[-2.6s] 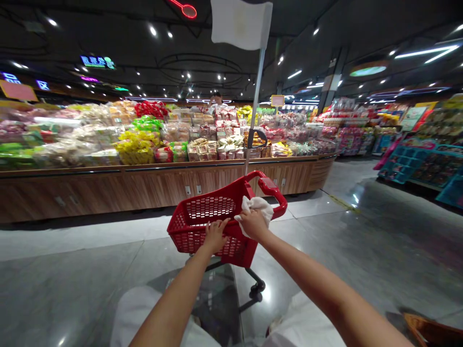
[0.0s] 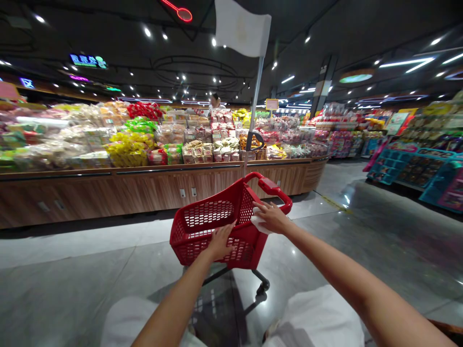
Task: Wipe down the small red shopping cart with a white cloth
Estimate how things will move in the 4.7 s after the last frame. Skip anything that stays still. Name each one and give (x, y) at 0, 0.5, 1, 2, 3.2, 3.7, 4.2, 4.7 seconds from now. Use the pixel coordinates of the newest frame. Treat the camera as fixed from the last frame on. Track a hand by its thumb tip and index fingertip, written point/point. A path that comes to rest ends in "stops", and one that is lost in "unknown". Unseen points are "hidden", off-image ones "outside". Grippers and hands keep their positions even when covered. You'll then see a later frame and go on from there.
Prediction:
small red shopping cart: (226, 225) (231, 224) (237, 226) (238, 227) (240, 225) (238, 223) (239, 218) (237, 210)
white cloth: (262, 220) (229, 234) (271, 222) (246, 236) (256, 230) (246, 231) (265, 214) (236, 220)
left hand: (230, 245)/(234, 222) (212, 242)/(208, 239) (221, 247)/(216, 242) (226, 247)/(220, 242) (226, 246)/(220, 241) (229, 241)/(224, 238) (229, 234)/(223, 232) (228, 228)/(225, 225)
right hand: (260, 222)/(254, 214) (229, 232)/(227, 230) (271, 223)/(267, 219) (245, 236)/(242, 232) (256, 229)/(250, 225) (244, 232)/(241, 226) (263, 216)/(257, 211) (234, 221)/(231, 217)

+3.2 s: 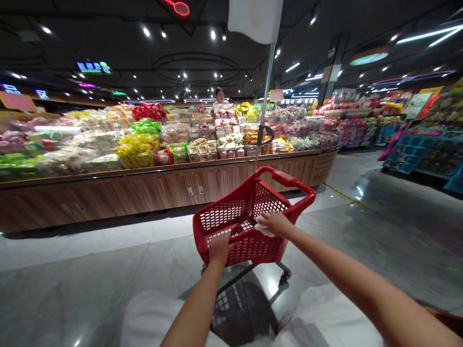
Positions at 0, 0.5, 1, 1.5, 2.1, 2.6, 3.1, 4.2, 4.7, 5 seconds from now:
small red shopping cart: (247, 222) (246, 219) (247, 214) (244, 206) (250, 204) (253, 201) (262, 202) (249, 208) (237, 210) (236, 211)
white cloth: (264, 227) (254, 227) (273, 209) (244, 216) (257, 211) (240, 229) (269, 228) (252, 240) stops
left hand: (234, 242)/(228, 238) (237, 237)/(232, 234) (238, 231)/(231, 229) (235, 224)/(233, 221) (221, 233)/(223, 226) (232, 227)/(233, 225) (241, 228)/(244, 219) (241, 241)/(243, 236) (238, 243)/(240, 241) (238, 244)/(240, 242)
right hand: (264, 225)/(259, 221) (252, 228)/(249, 222) (271, 211)/(265, 207) (242, 217)/(239, 214) (254, 211)/(251, 207) (239, 228)/(237, 225) (266, 228)/(261, 223) (252, 237)/(248, 232) stops

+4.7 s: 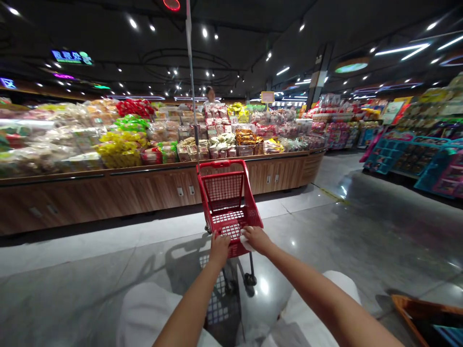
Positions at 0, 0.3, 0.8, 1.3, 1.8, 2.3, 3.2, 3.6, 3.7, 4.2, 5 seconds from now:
small red shopping cart: (229, 211) (227, 213) (229, 212) (230, 212) (232, 211) (232, 213) (235, 213) (242, 214) (243, 214) (244, 217) (245, 220)
white cloth: (247, 240) (243, 241) (238, 244) (240, 245) (255, 240) (261, 238) (255, 253) (284, 240) (279, 238) (262, 238) (262, 242)
left hand: (230, 245)/(231, 243) (229, 246)/(231, 244) (230, 246)/(232, 243) (234, 246)/(237, 243) (236, 246)/(238, 245) (233, 251)/(235, 245) (240, 248)/(246, 233) (229, 219)/(230, 208) (232, 220)/(231, 209) (233, 227)/(232, 212) (230, 231)/(230, 217)
right hand: (244, 240)/(240, 234) (244, 240)/(238, 235) (239, 242)/(233, 236) (242, 243)/(237, 236) (254, 240)/(248, 234) (259, 239)/(252, 233) (255, 249)/(250, 244) (285, 239)/(278, 232) (280, 236)/(275, 229) (260, 236)/(259, 227) (270, 243)/(263, 234)

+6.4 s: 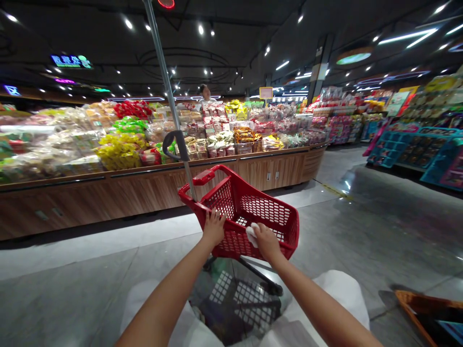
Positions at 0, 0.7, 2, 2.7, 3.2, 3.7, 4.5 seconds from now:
small red shopping cart: (241, 217) (252, 217) (262, 208) (249, 207) (238, 207) (237, 213) (241, 208)
white cloth: (253, 235) (257, 222) (250, 210) (250, 209) (237, 212) (255, 213) (269, 197)
left hand: (223, 229)/(226, 215) (208, 212)/(205, 200) (241, 213)/(237, 209) (241, 229)/(241, 205) (214, 196)/(215, 190) (218, 199)/(220, 196) (235, 202)/(232, 209)
right hand: (257, 234)/(252, 227) (260, 223)/(254, 215) (252, 214)/(247, 202) (243, 225)/(238, 212) (234, 215)/(229, 210) (255, 210)/(251, 201) (265, 195)/(265, 192)

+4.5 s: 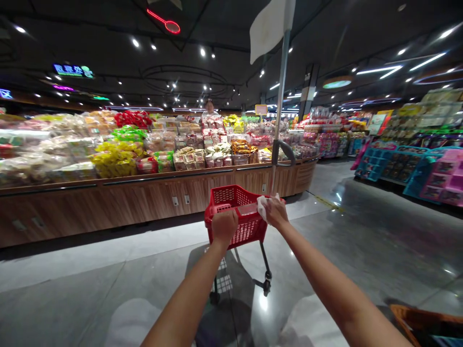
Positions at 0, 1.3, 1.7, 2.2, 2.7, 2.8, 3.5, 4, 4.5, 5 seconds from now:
small red shopping cart: (239, 218) (232, 217) (231, 217) (229, 217) (229, 217) (228, 218) (228, 219) (228, 220) (230, 217) (227, 215)
white cloth: (265, 207) (248, 210) (247, 204) (234, 208) (244, 208) (236, 209) (233, 209) (250, 208) (219, 213) (245, 206)
left hand: (233, 212)/(230, 219) (222, 212)/(220, 219) (222, 212)/(219, 219) (221, 213)/(219, 219) (221, 213)/(218, 219) (220, 213)/(218, 220) (218, 213)/(216, 220) (215, 213)/(212, 220) (199, 215)/(206, 213) (230, 223)/(230, 215)
right hand: (262, 205)/(261, 202) (241, 207)/(243, 204) (245, 208)/(239, 202) (228, 214)/(226, 208) (237, 211)/(235, 205) (230, 215)/(227, 208) (228, 214)/(224, 207) (247, 208)/(243, 203) (215, 219)/(211, 214) (244, 209)/(239, 206)

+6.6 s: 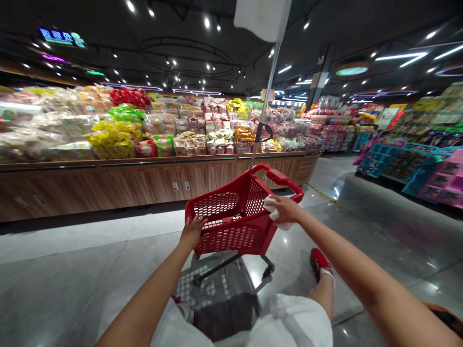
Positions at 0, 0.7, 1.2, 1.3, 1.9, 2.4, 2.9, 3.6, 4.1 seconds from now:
white cloth: (276, 211) (274, 219) (243, 235) (246, 236) (246, 235) (285, 215) (229, 242) (238, 238) (227, 243)
left hand: (209, 235)/(209, 223) (226, 245)/(220, 243) unknown
right hand: (274, 221)/(266, 204) (269, 220)/(266, 217) (243, 231)/(240, 229) (244, 232)/(240, 229) (244, 232)/(240, 229) (278, 218)/(274, 212) (224, 242)/(225, 234) (244, 224)/(243, 226) (246, 225)/(248, 229)

